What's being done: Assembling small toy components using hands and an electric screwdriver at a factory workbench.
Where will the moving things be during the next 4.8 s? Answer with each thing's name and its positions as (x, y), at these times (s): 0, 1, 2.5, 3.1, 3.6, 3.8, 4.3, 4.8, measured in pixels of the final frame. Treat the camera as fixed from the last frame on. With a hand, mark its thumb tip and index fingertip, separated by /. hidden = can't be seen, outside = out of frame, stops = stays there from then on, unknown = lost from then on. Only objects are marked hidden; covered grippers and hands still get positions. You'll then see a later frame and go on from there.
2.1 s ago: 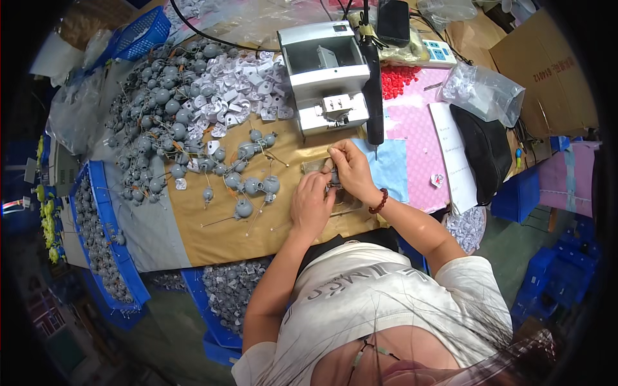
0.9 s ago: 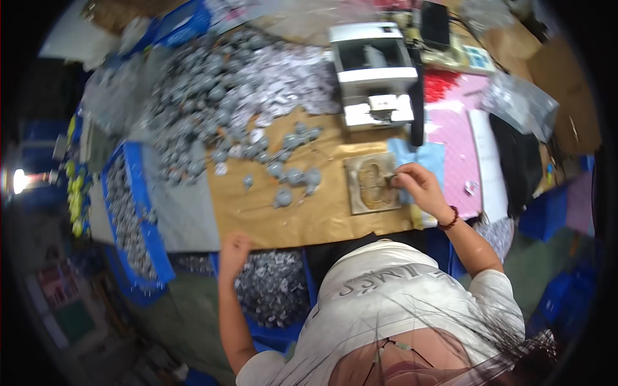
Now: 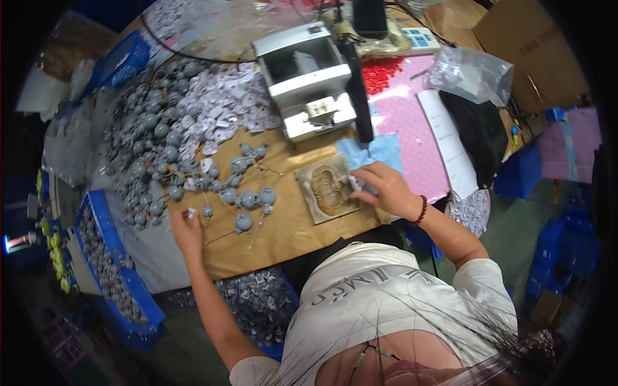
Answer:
gray ball toy with string: (267, 197) (237, 200) (324, 217) (339, 188) (352, 164) (344, 162) (334, 172) (328, 177)
white plastic toy shell: (355, 182) (321, 187) (323, 186) (323, 184) (326, 185) (326, 185) (325, 184) hidden
left hand: (194, 214)/(186, 211) (216, 178)/(227, 178) (332, 218)/(328, 205) (326, 213)/(322, 193) (327, 210)/(329, 187) (325, 209)/(329, 187) (328, 206)/(328, 189) (326, 205)/(327, 195)
right hand: (358, 196)/(355, 174) (334, 193)/(320, 184) (343, 197)/(329, 188) (344, 200)/(330, 190) (353, 174)/(344, 160) (344, 173)/(339, 158) (338, 178)/(329, 167) (330, 188)/(336, 173)

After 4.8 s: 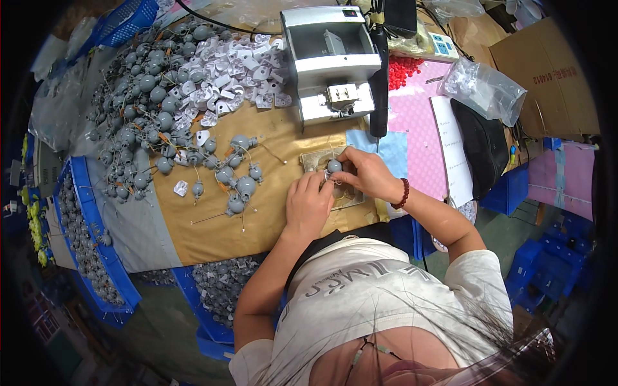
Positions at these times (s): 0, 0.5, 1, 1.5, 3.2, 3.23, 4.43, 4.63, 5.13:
black electric screwdriver: (379, 89) (379, 89) (453, 82) (371, 42) (400, 141) (403, 122) (380, 84) stops
left hand: (327, 195)/(330, 185) (332, 183)/(330, 167) (332, 183)/(329, 166) (333, 183)/(330, 167) (332, 182)/(328, 164) (333, 181)/(327, 163) (331, 184)/(329, 170) (330, 189)/(325, 174) (251, 302)/(247, 298)
right hand: (334, 178)/(342, 163) (358, 135)/(369, 104) (396, 82)/(427, 47) (329, 59)/(342, 34) (350, 161)/(356, 141) (358, 144)/(363, 125) (329, 141)/(328, 142) (326, 148)/(323, 144) (389, 111)/(385, 100)

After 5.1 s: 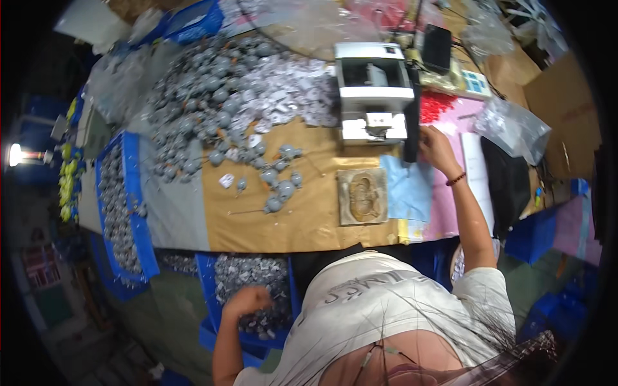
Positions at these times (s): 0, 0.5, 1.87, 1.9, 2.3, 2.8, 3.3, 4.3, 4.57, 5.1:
gray ball toy with string: hidden hidden hidden hidden (259, 181) (310, 231) (351, 214) (348, 202) (396, 192) (391, 175)
gray ball toy with string: hidden hidden (269, 157) (270, 156) (283, 156) (277, 138) stops
white plastic toy shell: (227, 180) (221, 182) (362, 192) stops
left hand: (265, 298)/(263, 294) (227, 184)/(220, 177) (259, 170)/(259, 171) (256, 169)/(255, 171) (247, 183)/(250, 187) (311, 204)/(324, 217) (361, 221)/(348, 207) (353, 214)/(362, 196) stops
right hand: (422, 142)/(419, 132) (420, 140)/(418, 130) (368, 191)/(368, 181) (367, 191)/(366, 180) (331, 196)/(328, 190) (327, 207)/(316, 194) (373, 210)/(367, 202) (386, 193)/(377, 185) (405, 196)/(404, 185) (387, 184)/(384, 170)

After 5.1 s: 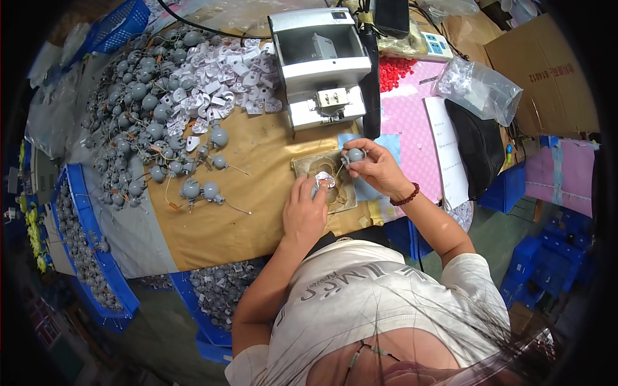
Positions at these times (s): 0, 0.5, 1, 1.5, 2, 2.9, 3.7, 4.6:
black electric screwdriver: (371, 90) (371, 90) (371, 90) (447, 78) (350, 42) (360, 70) (387, 199) (398, 65)
gray ball toy with string: (354, 155) (328, 171) (327, 173) (326, 171) (327, 172) (329, 172) (327, 171) (328, 176)
left hand: (317, 204)/(325, 185) (318, 202)/(323, 188) (325, 188)/(323, 170) stops
right hand: (352, 167)/(346, 151) (328, 180)/(334, 164) (357, 120)/(373, 93) (377, 89)/(400, 49) (312, 78)/(323, 48) (317, 109)/(325, 80) (331, 197)/(336, 171) (390, 90)/(400, 75)

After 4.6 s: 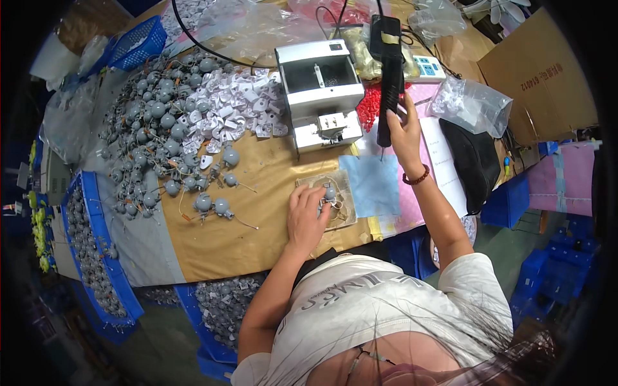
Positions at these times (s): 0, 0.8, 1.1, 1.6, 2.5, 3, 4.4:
black electric screwdriver: (390, 89) (365, 91) stops
gray ball toy with string: (329, 193) (327, 195) (317, 203) hidden hidden hidden hidden
gray ball toy with string: (221, 207) (221, 207) (221, 207) (221, 207) (221, 207) (221, 207) (242, 195)
white plastic toy shell: hidden hidden hidden hidden (280, 201) (319, 203) (325, 197)
left hand: (326, 206)/(322, 191) (325, 207)/(322, 195) (311, 219)/(305, 207) (246, 276)/(239, 263) (278, 201)/(277, 192) (313, 210)/(315, 198) (241, 206)/(232, 193)
right hand: (384, 112)/(392, 97) (323, 166)/(325, 169) (342, 156)/(337, 155) (360, 163)/(357, 159) (371, 105)/(371, 97) (396, 114)/(395, 109) (337, 208)/(329, 200)

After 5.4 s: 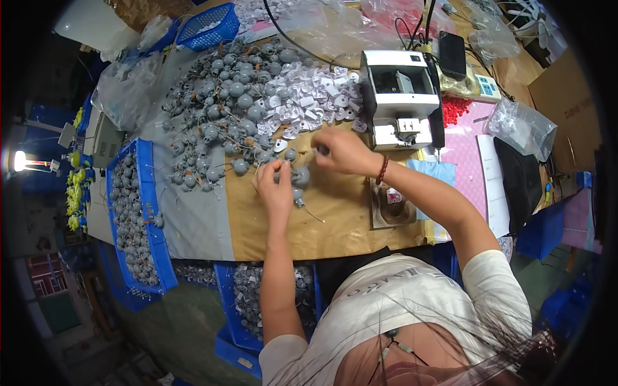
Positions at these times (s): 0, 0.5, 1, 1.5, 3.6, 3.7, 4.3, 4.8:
black electric screwdriver: (436, 103) (436, 103) (436, 103) (436, 103) (436, 103) (436, 106) (472, 89) (437, 127)
gray ball toy with string: (322, 150) (327, 146) (373, 226) (382, 225) (394, 187) stops
gray ball toy with string: (299, 177) (280, 208) stops
left hand: (286, 165)/(282, 163) (330, 183)/(294, 155) (385, 223)/(383, 221) (385, 227)/(384, 213) (390, 203)/(391, 186) stops
right hand: (318, 156)/(317, 147) (356, 148)/(338, 146) (405, 203)/(398, 196) (402, 211)/(393, 200) (443, 119)/(451, 102) (433, 110)/(442, 92) (425, 102)/(443, 68) (403, 152)/(411, 123)

